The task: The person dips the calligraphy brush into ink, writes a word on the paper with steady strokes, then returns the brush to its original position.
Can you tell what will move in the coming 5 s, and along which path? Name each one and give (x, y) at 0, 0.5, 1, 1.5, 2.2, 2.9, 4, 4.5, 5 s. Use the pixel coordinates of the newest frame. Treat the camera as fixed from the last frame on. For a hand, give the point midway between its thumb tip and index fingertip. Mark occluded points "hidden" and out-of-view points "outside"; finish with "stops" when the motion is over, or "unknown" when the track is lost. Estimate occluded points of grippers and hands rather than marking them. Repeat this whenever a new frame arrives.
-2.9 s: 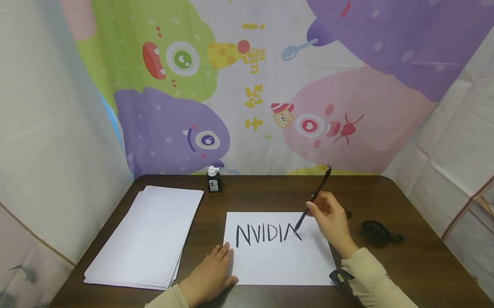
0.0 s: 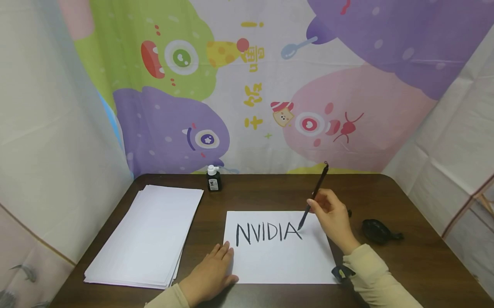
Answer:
black calligraphy brush: (313, 198) (316, 193) (330, 182) (344, 169) (355, 164) (351, 170) (342, 191) (340, 193) (339, 195)
right hand: (305, 198) (309, 192) (322, 183) (335, 170) (347, 159) (342, 163) (335, 180) (333, 183) (331, 185)

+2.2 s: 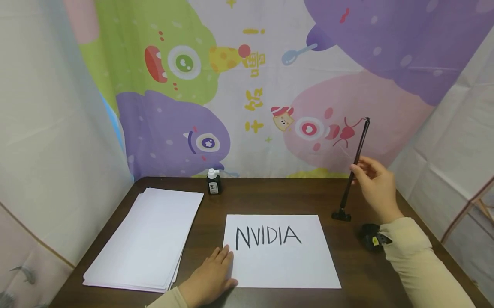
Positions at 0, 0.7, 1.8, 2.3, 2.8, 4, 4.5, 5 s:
black calligraphy brush: (354, 168) (351, 174) (341, 195) (340, 197) (338, 199) (336, 202) stops
right hand: (346, 163) (342, 167) (334, 184) (332, 187) (331, 189) (330, 193) (329, 195) (329, 197)

